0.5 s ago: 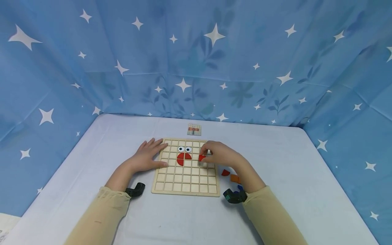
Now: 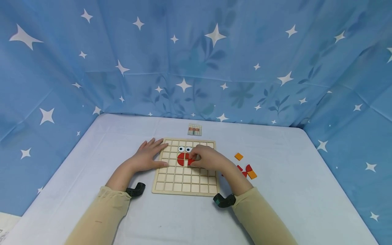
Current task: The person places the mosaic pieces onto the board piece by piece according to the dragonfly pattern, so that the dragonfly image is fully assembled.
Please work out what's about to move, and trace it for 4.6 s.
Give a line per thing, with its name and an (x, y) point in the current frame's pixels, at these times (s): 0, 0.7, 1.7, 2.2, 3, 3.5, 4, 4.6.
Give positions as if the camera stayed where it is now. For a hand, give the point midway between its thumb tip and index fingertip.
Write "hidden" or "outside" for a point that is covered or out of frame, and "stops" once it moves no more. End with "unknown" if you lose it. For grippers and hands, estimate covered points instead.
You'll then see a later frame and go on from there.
orange square tile: (238, 157) (238, 157) (238, 157) (238, 157) (239, 156) (238, 155) (238, 155) (231, 151)
right hand: (193, 163) (189, 164) (189, 163) (196, 156) (241, 154) (242, 157) (243, 157) (236, 153)

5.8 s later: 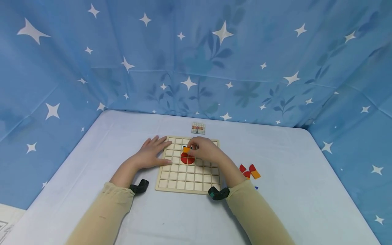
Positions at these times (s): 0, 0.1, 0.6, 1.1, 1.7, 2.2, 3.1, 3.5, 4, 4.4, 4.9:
orange square tile: (186, 150) (183, 151) (178, 151) stops
red quarter-circle tile: (243, 168) (243, 168) (243, 168) (243, 168) (243, 168) (243, 168) (243, 168) (240, 165) (239, 164) (235, 160) (211, 151)
right hand: (190, 151) (186, 152) (180, 153) (180, 153) (191, 151) (225, 150) (246, 166) (244, 166) (244, 166) (239, 161) (215, 153)

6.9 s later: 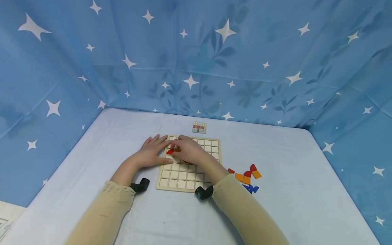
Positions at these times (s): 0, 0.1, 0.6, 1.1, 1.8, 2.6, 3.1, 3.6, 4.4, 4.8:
orange square tile: (257, 174) (257, 174) (257, 174) (257, 174) (257, 174) (256, 172) (254, 166) (254, 167) (254, 167) (250, 160)
right hand: (174, 153) (176, 152) (194, 150) (219, 152) (251, 161) (257, 171) (258, 168) (259, 169) (258, 169) (254, 162)

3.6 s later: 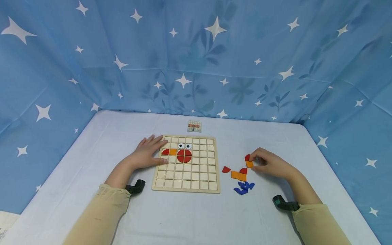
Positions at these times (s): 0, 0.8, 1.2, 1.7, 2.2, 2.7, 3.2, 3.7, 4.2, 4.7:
orange square tile: (249, 164) (249, 164) (245, 157) (222, 153) (200, 150) (181, 153) (172, 157) stops
right hand: (254, 166) (253, 166) (249, 160) (226, 155) (203, 152) (184, 155) (175, 158) (174, 160) (176, 159) (198, 149)

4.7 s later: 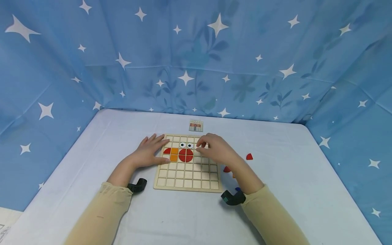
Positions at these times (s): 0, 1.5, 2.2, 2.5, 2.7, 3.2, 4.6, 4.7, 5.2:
red quarter-circle tile: (249, 157) (248, 156) (240, 150) (224, 148) (211, 147) (184, 150) (165, 157) stops
right hand: (200, 149) (253, 157) (246, 152) (230, 150) (216, 148) (189, 151) (169, 158) stops

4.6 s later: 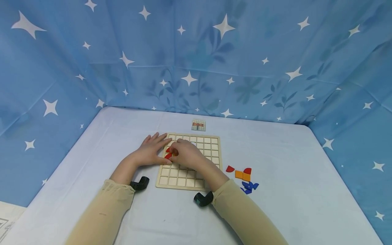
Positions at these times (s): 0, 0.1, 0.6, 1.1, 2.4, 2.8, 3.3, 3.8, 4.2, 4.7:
orange square tile: (239, 174) (239, 174) (239, 174) (239, 174) (239, 174) (239, 174) (239, 169) (239, 166) (238, 166) (238, 162)
right hand: (172, 157) (172, 157) (174, 156) (198, 147) (242, 171) (241, 174) (242, 171) (243, 169) (242, 168) (243, 164)

